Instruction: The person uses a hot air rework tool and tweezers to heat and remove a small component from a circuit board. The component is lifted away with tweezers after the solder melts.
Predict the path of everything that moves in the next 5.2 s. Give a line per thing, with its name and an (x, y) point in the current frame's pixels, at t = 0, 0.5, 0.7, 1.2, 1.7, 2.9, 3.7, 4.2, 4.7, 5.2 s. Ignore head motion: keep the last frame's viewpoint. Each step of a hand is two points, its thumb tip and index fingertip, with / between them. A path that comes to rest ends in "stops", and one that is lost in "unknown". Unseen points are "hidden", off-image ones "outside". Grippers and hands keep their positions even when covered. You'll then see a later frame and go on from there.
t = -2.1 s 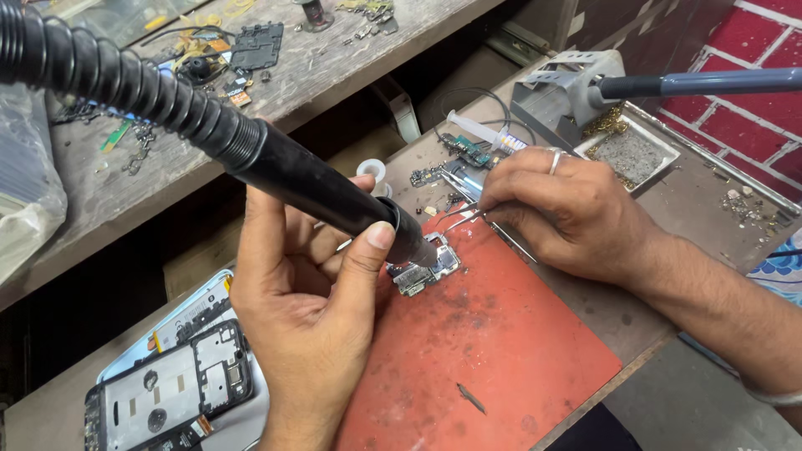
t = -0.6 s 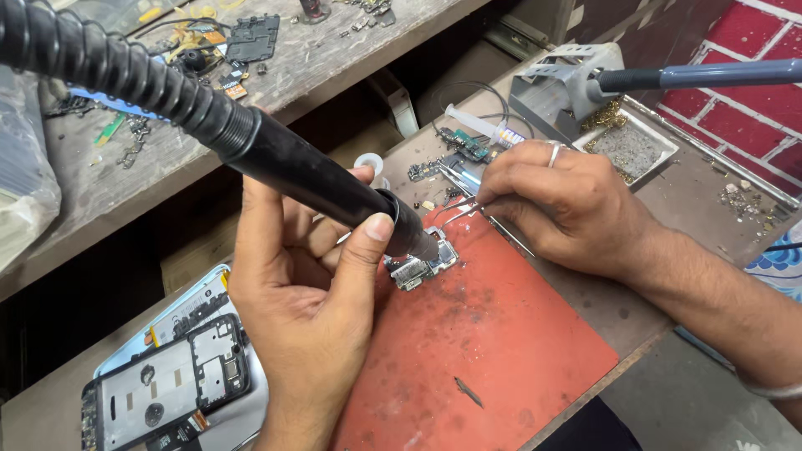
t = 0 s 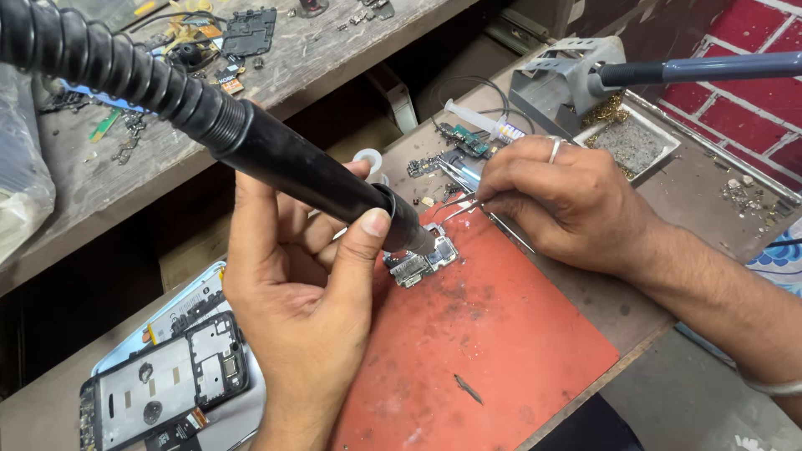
left hand: (377, 217)/(261, 135) (376, 221)/(265, 137) (376, 218)/(262, 131) (381, 210)/(264, 128) (381, 219)/(267, 137) (371, 219)/(255, 128) (379, 227)/(266, 128) (373, 218)/(262, 127) (384, 221)/(259, 118) (371, 214)/(256, 121)

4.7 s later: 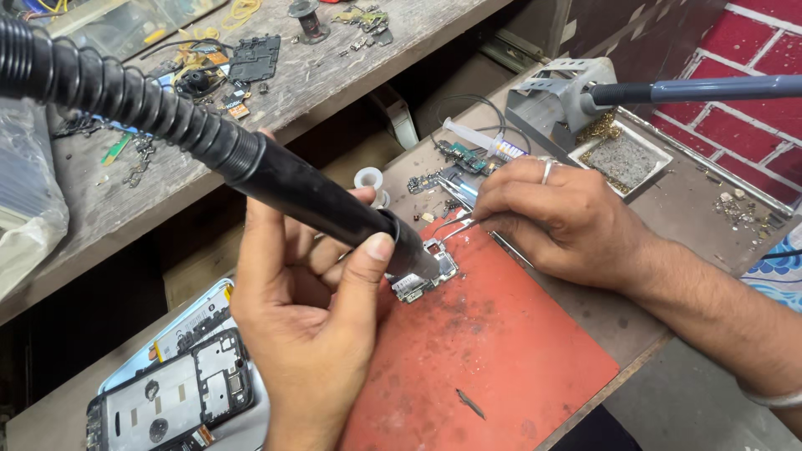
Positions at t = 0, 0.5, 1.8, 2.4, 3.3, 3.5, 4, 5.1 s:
left hand: (383, 239)/(261, 142) (369, 232)/(259, 145) (370, 236)/(261, 157) (370, 240)/(273, 161) (372, 234)/(262, 150) (378, 239)/(265, 154) (374, 241)/(266, 157) (388, 238)/(266, 149)

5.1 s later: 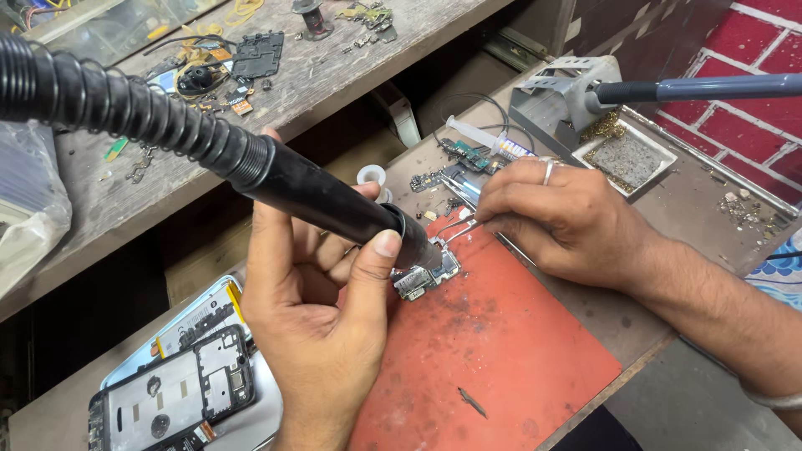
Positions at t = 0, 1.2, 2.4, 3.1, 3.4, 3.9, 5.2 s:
black hot air rework gun: (322, 199) (303, 197) stops
metal tweezers: (472, 222) (467, 245) (468, 246) (467, 245) (468, 244) (468, 248) (474, 242)
left hand: (391, 236)/(268, 145) (372, 236)/(261, 150) stops
right hand: (496, 228)/(488, 215) (496, 241)/(485, 241) (506, 241)/(485, 248) (501, 242)/(483, 246) (503, 241)/(486, 245) (502, 245)/(484, 245) (504, 236)/(492, 232)

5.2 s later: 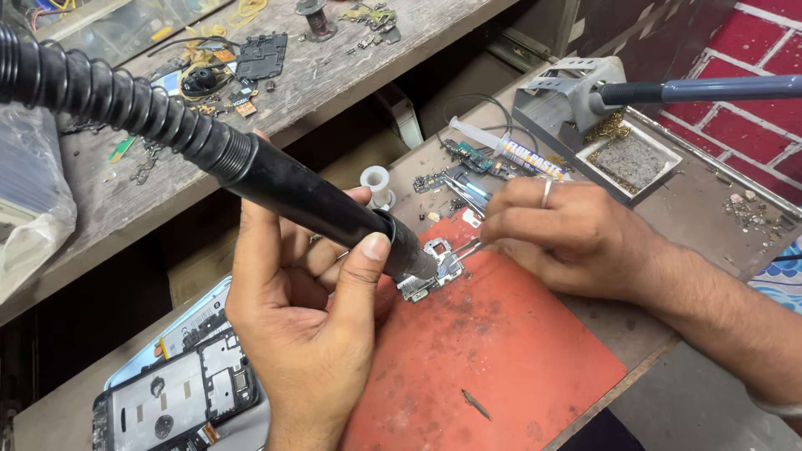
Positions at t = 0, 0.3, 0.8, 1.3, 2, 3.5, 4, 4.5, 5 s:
metal tweezers: (476, 244) (485, 229) (485, 223) (484, 226) (476, 240) (475, 248) stops
right hand: (506, 238)/(494, 234) (518, 220)/(505, 225) (499, 234)/(510, 227) (493, 236)/(510, 226) (503, 240)/(496, 239) (495, 254)/(495, 246) stops

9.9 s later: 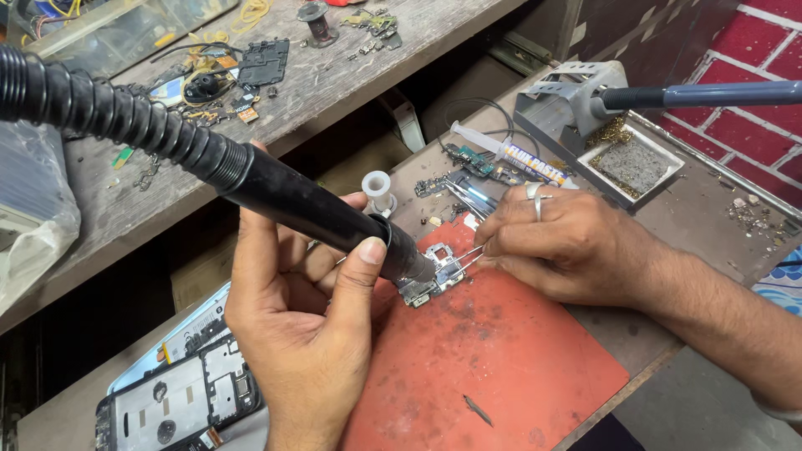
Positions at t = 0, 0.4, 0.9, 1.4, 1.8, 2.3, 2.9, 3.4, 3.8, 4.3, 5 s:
black hot air rework gun: (305, 208) (305, 208) (302, 207) (301, 206) (301, 207) (299, 209) (285, 205) (284, 206) (287, 208) (295, 208) (296, 210)
metal tweezers: (477, 253) (477, 253) (476, 253) (475, 251) (476, 252) (477, 247) (474, 241) stops
small silver board component: (449, 272) (449, 272) (449, 272) (449, 272) (449, 272) (447, 266) (436, 256) stops
left hand: (372, 244)/(258, 156) (371, 243)/(261, 155) (370, 241)/(256, 154) (370, 243)/(255, 154) (369, 242)/(256, 155) (367, 241)/(253, 156) (362, 234)/(240, 158) (356, 235)/(242, 160) (358, 235)/(249, 158) (363, 240)/(258, 168) (363, 239)/(252, 163)
right hand: (492, 258)/(488, 247) (496, 256)/(500, 253) (494, 258)/(493, 249) (496, 255)/(505, 251) (495, 252)/(506, 253) (497, 257)/(512, 250) (493, 250)/(482, 233) (491, 244)/(486, 230) (493, 244)/(479, 227) (493, 244)/(478, 229) (505, 238)/(479, 227)

